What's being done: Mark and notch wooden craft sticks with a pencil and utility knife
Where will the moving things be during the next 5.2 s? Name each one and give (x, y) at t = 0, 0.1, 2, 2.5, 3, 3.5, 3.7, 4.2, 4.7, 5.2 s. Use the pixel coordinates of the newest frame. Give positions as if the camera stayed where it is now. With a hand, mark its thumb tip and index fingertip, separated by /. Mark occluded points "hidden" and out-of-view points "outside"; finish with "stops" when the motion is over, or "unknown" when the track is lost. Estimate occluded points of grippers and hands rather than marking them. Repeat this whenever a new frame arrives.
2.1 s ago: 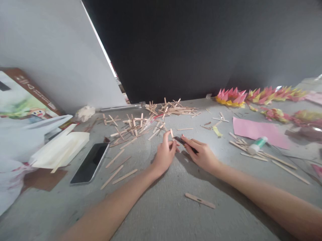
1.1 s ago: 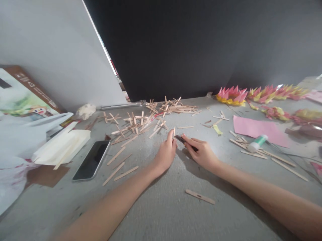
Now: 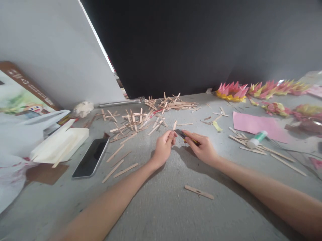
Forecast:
yellow and black utility knife: (188, 138) (189, 138) (191, 138) (191, 135) (191, 137) (190, 137) (190, 136) (194, 133) (194, 132) (198, 128)
wooden craft stick: (174, 129) (175, 129) (181, 131) (180, 134) (182, 133) (181, 132) (181, 132) (179, 131) (183, 133) (183, 138)
left hand: (174, 132)/(176, 138) (174, 131)/(176, 138) (181, 137)/(180, 143) (183, 140)/(182, 146) (183, 140)/(183, 146) (183, 139)/(182, 146) (184, 140)/(182, 145) (182, 137)/(182, 137) (184, 138)/(183, 140) (185, 139)/(185, 143)
right hand: (188, 139)/(181, 132) (188, 139)/(181, 132) (187, 139)/(180, 134) (183, 138)/(182, 136) (184, 138)/(184, 139) (184, 137)/(183, 137) (184, 136)/(183, 137) (187, 133)/(189, 139) (184, 136)/(185, 132) (188, 131)/(191, 137)

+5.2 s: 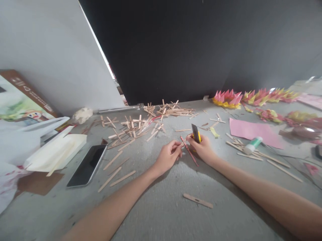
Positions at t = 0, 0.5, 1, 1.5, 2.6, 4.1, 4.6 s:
yellow and black utility knife: (196, 134) (187, 156) (186, 147) (187, 140) (185, 143) stops
wooden craft stick: (182, 144) (176, 142) (167, 133) stops
left hand: (184, 145)/(183, 149) (175, 139)/(174, 137) (173, 138)/(172, 140) (174, 138)/(170, 131) (174, 140)/(172, 131) (172, 141)/(171, 131) (171, 142)/(171, 131)
right hand: (187, 137)/(189, 143) (186, 152)/(183, 152) (187, 150)/(186, 140) (188, 144)/(184, 136) (186, 146)/(180, 138) (185, 148)/(179, 140) (185, 148)/(178, 140)

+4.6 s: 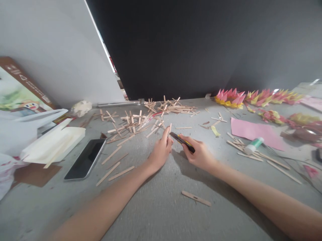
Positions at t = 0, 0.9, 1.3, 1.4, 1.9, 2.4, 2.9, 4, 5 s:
yellow and black utility knife: (183, 142) (184, 140) (184, 141) (184, 141) (184, 141) (185, 141) (184, 142) (188, 142) (190, 142)
wooden craft stick: (170, 131) (170, 130) (168, 129) (168, 129) (168, 129) (169, 129) (170, 129) (164, 128) (181, 142)
left hand: (171, 139)/(171, 128) (171, 137)/(170, 129) (171, 133)/(168, 134) (172, 134)/(168, 135) (172, 133)/(167, 137) (173, 134)/(168, 138) (173, 135)/(169, 139) (169, 132)/(165, 135) (184, 146)/(180, 148)
right hand: (185, 146)/(179, 138) (184, 143)/(180, 137) (185, 145)/(180, 135) (185, 145)/(180, 135) (185, 145)/(180, 135) (185, 145)/(180, 135) (185, 146)/(179, 135) (188, 146)/(184, 137) (183, 143)/(185, 146)

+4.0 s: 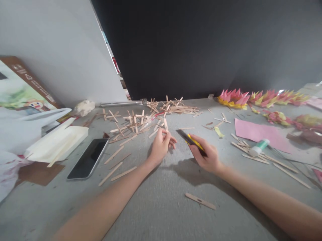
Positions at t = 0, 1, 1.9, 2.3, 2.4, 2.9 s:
yellow and black utility knife: (192, 142) (194, 142) (193, 146) stops
wooden craft stick: (167, 128) (184, 142) (183, 139) stops
left hand: (172, 132)/(168, 135) (187, 146)/(183, 149) (186, 145)/(183, 143) (185, 144)/(182, 144) (185, 144)/(182, 144) (186, 147)/(183, 145)
right hand: (192, 146)/(187, 137) (186, 143)/(188, 147) (190, 146)/(182, 138) (191, 149)/(183, 144) stops

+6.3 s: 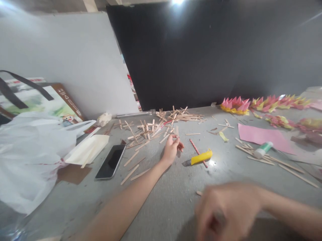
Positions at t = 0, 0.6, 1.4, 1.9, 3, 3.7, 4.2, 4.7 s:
yellow and black utility knife: (200, 158) (200, 139) (199, 146) (200, 146) (197, 148) (196, 155) stops
wooden craft stick: (177, 135) (177, 133) (183, 136) (186, 136) (186, 137) (185, 136) stops
left hand: (181, 137)/(177, 139) (180, 135)/(181, 141) (184, 138)/(186, 146) (185, 141)/(186, 147) (182, 146)/(185, 148) (184, 144)/(185, 147) (185, 139)/(184, 148) (185, 139)/(185, 148)
right hand: outside (202, 142)/(199, 143) (200, 151)/(194, 142) (201, 150)/(194, 141) (196, 150)/(192, 144) (195, 149)/(189, 143) (194, 152)/(190, 143) (195, 154)/(192, 144)

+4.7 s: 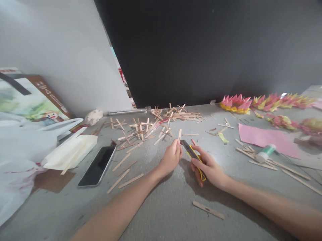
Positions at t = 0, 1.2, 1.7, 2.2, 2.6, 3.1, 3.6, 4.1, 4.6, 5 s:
yellow and black utility knife: (194, 159) (194, 159) (202, 145) (196, 144) (195, 146) (197, 148) (197, 149) (196, 148) (197, 148) (199, 147)
wooden craft stick: (179, 139) (181, 137) (188, 143) (182, 138) (180, 139) (181, 139) (181, 139) (182, 140) (181, 140) (180, 136)
left hand: (181, 142)/(181, 151) (182, 141)/(180, 151) (188, 148)/(191, 151) (183, 142)/(184, 148) (184, 145)/(183, 138) (184, 145)/(183, 136) (185, 145)/(184, 137) (184, 145)/(188, 138) (183, 145)/(187, 139) (182, 140)/(182, 141)
right hand: (192, 159)/(189, 147) (191, 157)/(186, 148) (198, 148)/(196, 142) (201, 145)/(196, 145) (199, 149)/(194, 144) (198, 152)/(190, 143) (197, 152)/(190, 144) (198, 152)/(189, 143) (198, 151)/(190, 143) (198, 149)/(191, 140)

